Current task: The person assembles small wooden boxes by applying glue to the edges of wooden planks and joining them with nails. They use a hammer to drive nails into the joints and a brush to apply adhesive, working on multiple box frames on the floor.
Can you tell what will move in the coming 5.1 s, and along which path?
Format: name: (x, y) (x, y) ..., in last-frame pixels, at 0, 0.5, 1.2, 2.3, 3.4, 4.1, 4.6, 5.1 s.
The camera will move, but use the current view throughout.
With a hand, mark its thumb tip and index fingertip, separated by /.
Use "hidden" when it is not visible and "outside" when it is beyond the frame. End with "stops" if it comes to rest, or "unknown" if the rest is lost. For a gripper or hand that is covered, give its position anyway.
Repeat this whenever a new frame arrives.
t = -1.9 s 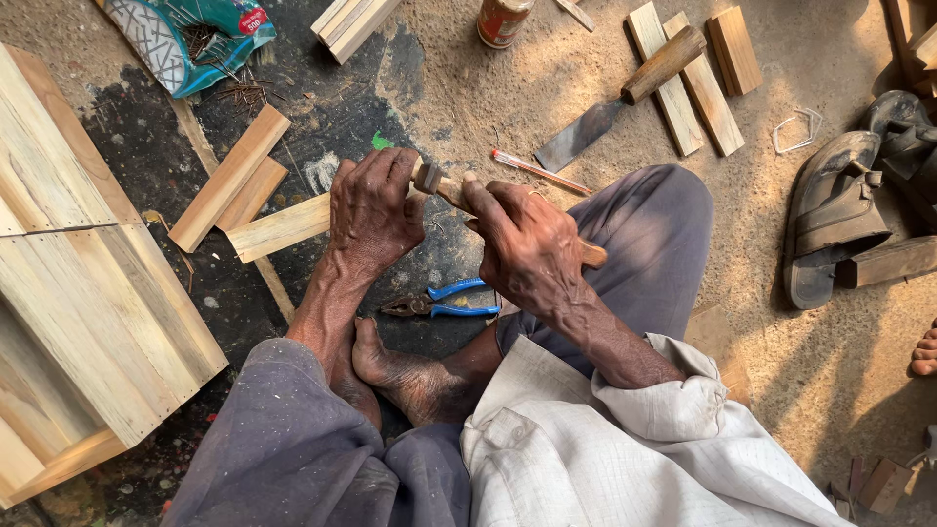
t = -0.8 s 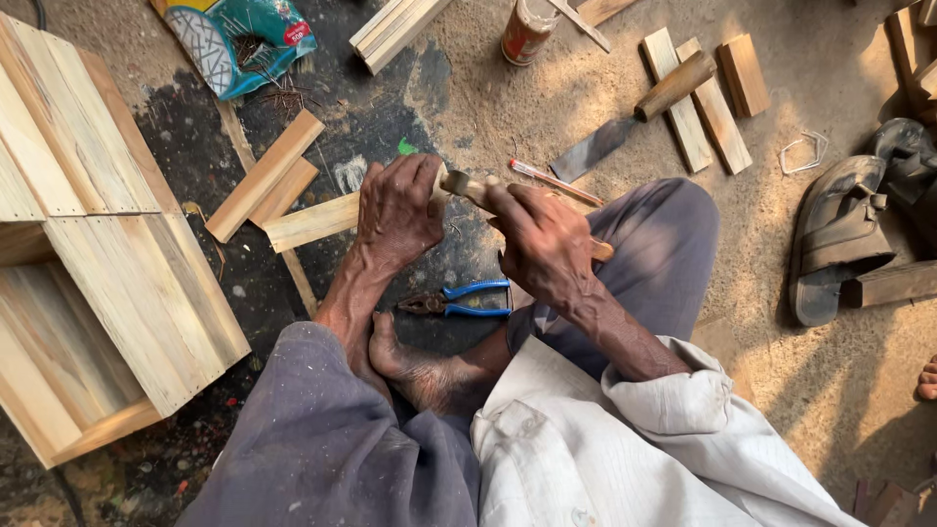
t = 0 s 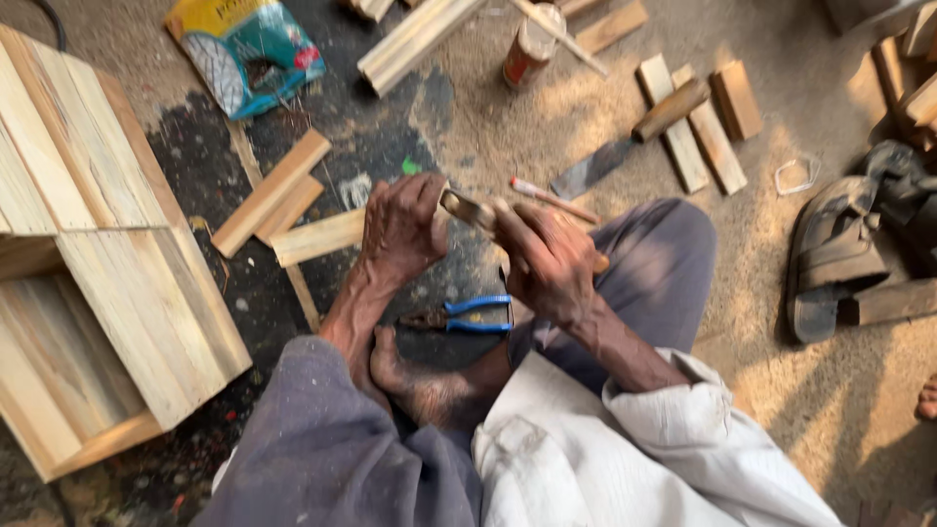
wooden-handled hammer: (498, 224) (505, 226) (504, 220) (501, 263) (505, 284) stops
long pale plank with short end piece: (354, 228) (356, 227) (355, 228) (349, 246) (384, 278) (309, 224) (318, 229) (327, 226)
short brown wooden slat: (290, 211) (290, 211) (290, 211) (290, 211) (335, 200) (439, 159) (414, 188) (416, 187)
left hand: (433, 214)/(438, 184) (436, 216)/(440, 183) (426, 212)/(438, 184) (408, 261)/(417, 229) (397, 278)/(378, 281) (302, 260)/(328, 205) (294, 259)/(323, 213) (316, 273)/(336, 212)
right hand: (505, 232)/(502, 202) (504, 222)/(509, 201) (496, 230)/(493, 204) (490, 280)/(489, 220) (381, 217)/(359, 190) (413, 189)/(411, 158) (392, 217)/(378, 188) (396, 219)/(387, 188)

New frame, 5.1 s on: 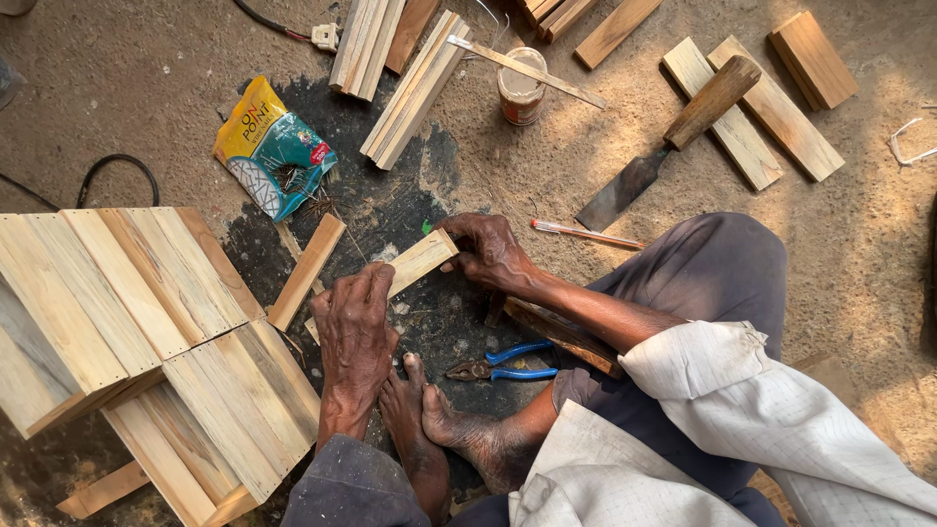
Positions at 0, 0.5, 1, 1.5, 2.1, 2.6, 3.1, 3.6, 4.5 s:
long pale plank with short end piece: (384, 281) (383, 290) (378, 296) (373, 297) (374, 304) (388, 291) (403, 279) (411, 271) (416, 270)
short brown wooden slat: (447, 243) (447, 247) (448, 252) (440, 251) (449, 240) (460, 242) (474, 230) (481, 225) (486, 223)
thin wooden glue stick: (527, 72) (527, 72) (527, 72) (527, 72) (527, 72) (527, 72) (523, 77) (619, 83) (537, 77)
left hand: (382, 324)/(388, 269) (459, 275)/(433, 225) (447, 270)/(429, 237) (438, 271)/(422, 237) (441, 280)/(430, 238) (467, 261)/(451, 229) (480, 245)/(467, 215) (486, 237)/(473, 208) (497, 235)/(481, 205)
right hand: (447, 260)/(432, 233) (455, 256)/(436, 230) (458, 260)/(432, 237) (453, 261)/(427, 235) (459, 253)/(435, 232) (500, 215)/(481, 179) (588, 71)/(593, 48) (704, 32)/(705, 35) (574, 31)/(585, 29)

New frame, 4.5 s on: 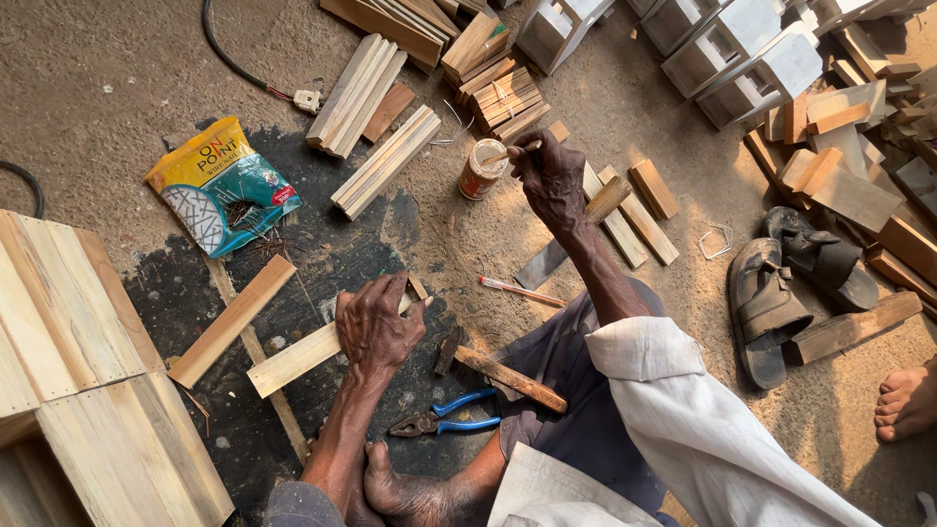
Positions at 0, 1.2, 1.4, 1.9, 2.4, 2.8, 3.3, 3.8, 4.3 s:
thin wooden glue stick: (512, 152) (508, 152) (507, 152) (545, 147) (551, 152) (557, 201) (488, 268) stops
right hand: (506, 139)/(513, 140) (498, 138)/(505, 141) (491, 140)/(500, 141) (558, 143)/(561, 144) (562, 154)/(567, 150) (613, 206)/(603, 205) (535, 253)/(526, 252) (534, 258)/(528, 255) (529, 260)/(523, 255)

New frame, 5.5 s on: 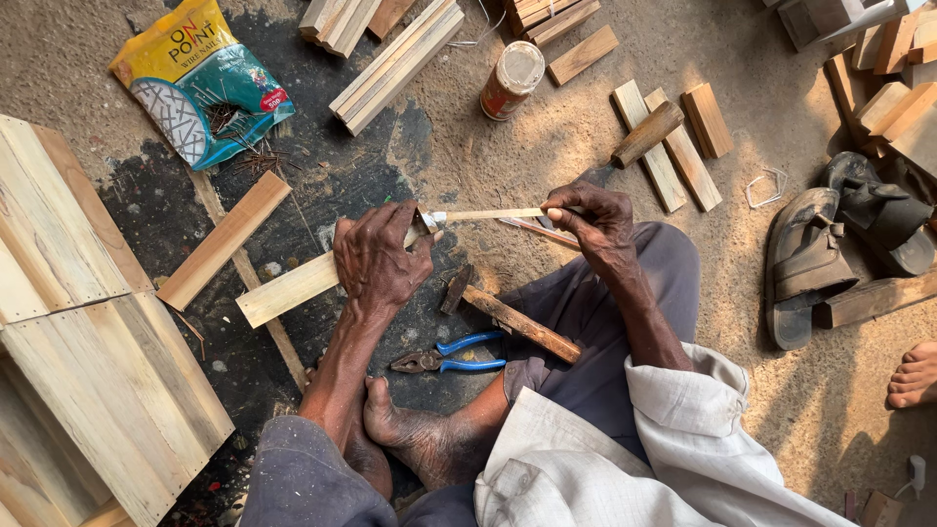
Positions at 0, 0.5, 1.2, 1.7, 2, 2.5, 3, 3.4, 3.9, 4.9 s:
long pale plank with short end piece: (326, 272) (325, 274) (324, 274) (325, 274) (323, 274) (322, 275) (322, 275) (322, 276) (315, 278) (273, 275)
short brown wooden slat: (427, 221) (427, 223) (426, 221) (428, 221) (426, 220) (425, 222) (426, 223) (428, 223) (413, 227) (365, 230)
thin wooden glue stick: (501, 214) (500, 225) (493, 201) (492, 207) (492, 210) (497, 223) (493, 209) (487, 209) (543, 63) (512, 65)
left hand: (434, 237)/(414, 211) (426, 237)/(415, 211) (429, 239)/(416, 210) (431, 241)/(413, 208) (430, 237)/(413, 210) (426, 239)/(413, 210) (434, 240)/(416, 211) (425, 242)/(415, 210) (413, 247)/(402, 216) (365, 245)/(355, 216)
right hand: (548, 212)/(546, 205) (548, 216)/(546, 213) (541, 215)/(536, 202) (535, 216)/(531, 205) (545, 225)/(530, 210) (547, 229)/(537, 214) (537, 218)/(532, 207) (534, 218)/(529, 205) (574, 104)/(577, 86) (526, 126)/(576, 81)

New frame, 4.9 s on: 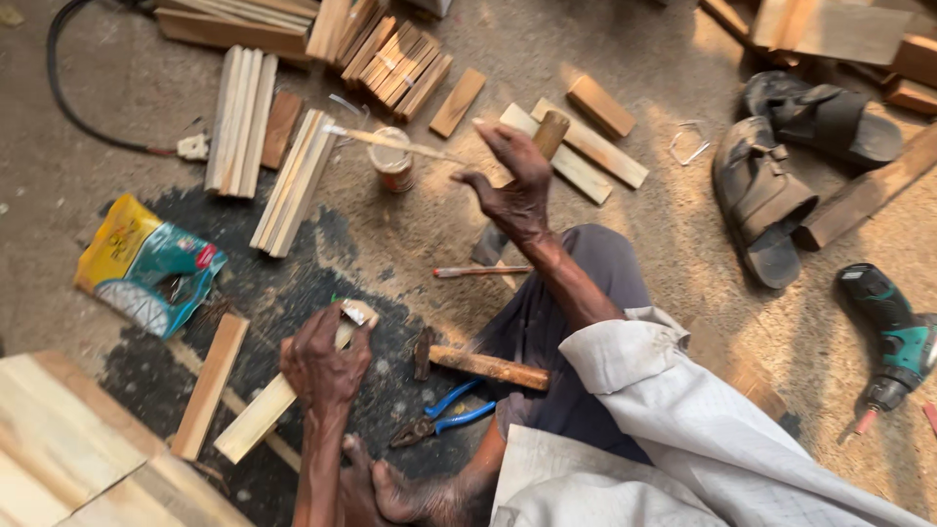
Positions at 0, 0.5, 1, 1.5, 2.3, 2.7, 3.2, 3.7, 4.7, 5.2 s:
long pale plank with short end piece: (287, 386) (292, 388) (279, 403) (282, 403) (280, 404) (276, 403) (276, 403) (290, 393) (303, 381) (295, 389)
short brown wooden slat: (354, 313) (357, 319) (341, 331) (343, 332) (345, 338) (341, 338) (339, 340) (354, 327) hidden hidden
left hand: (359, 327)/(341, 304) (367, 333)/(346, 308) (339, 355)/(317, 325) (344, 353)/(319, 323) (345, 356)/(324, 327) (341, 358)/(320, 327) (337, 359)/(317, 328) (360, 343)/(334, 314) (381, 328)/(355, 299) (372, 334)/(346, 307)
right hand: (449, 175)/(474, 120) (376, 320)/(333, 296) (357, 330)/(329, 316) (351, 338)/(320, 321) (355, 339)/(326, 324) (349, 338)/(325, 326) (351, 338)/(324, 327) (366, 329)/(340, 313) (389, 317)/(349, 298) (375, 325)/(346, 305)

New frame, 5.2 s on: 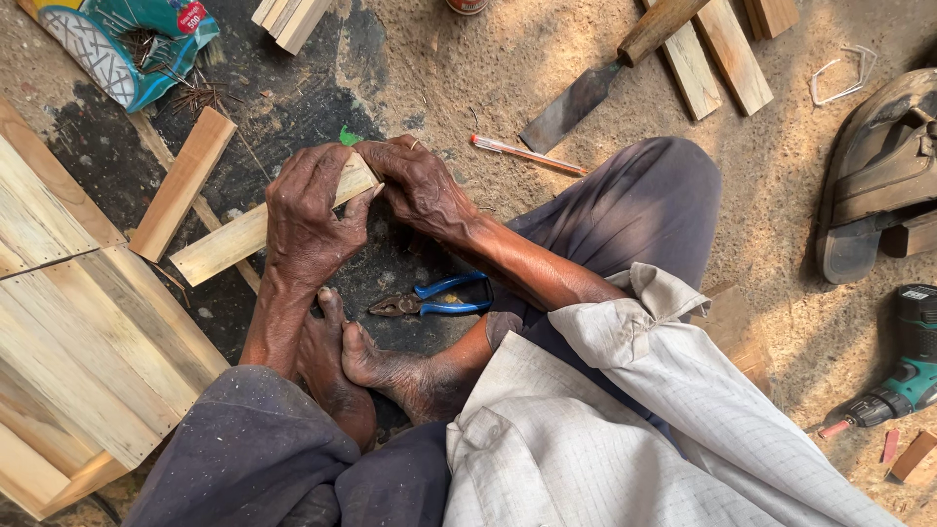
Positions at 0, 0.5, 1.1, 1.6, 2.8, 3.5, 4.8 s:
wooden-handled hammer: hidden hidden (467, 247) (490, 209) (423, 184) stops
long pale plank with short end piece: (274, 220) (272, 218) (289, 210) (314, 191) (313, 194) stops
left hand: (372, 189)/(350, 148) (367, 186)/(349, 146) (384, 175)/(365, 139) (414, 162)/(391, 124) (404, 156)/(393, 151) (399, 156)/(391, 147) (398, 162)/(376, 115)
right hand: (377, 181)/(350, 147) (393, 219)/(361, 160) (450, 224)/(437, 163) (506, 232)/(522, 156) (484, 195)/(460, 155) (477, 189)/(455, 154) (482, 187)/(445, 152)

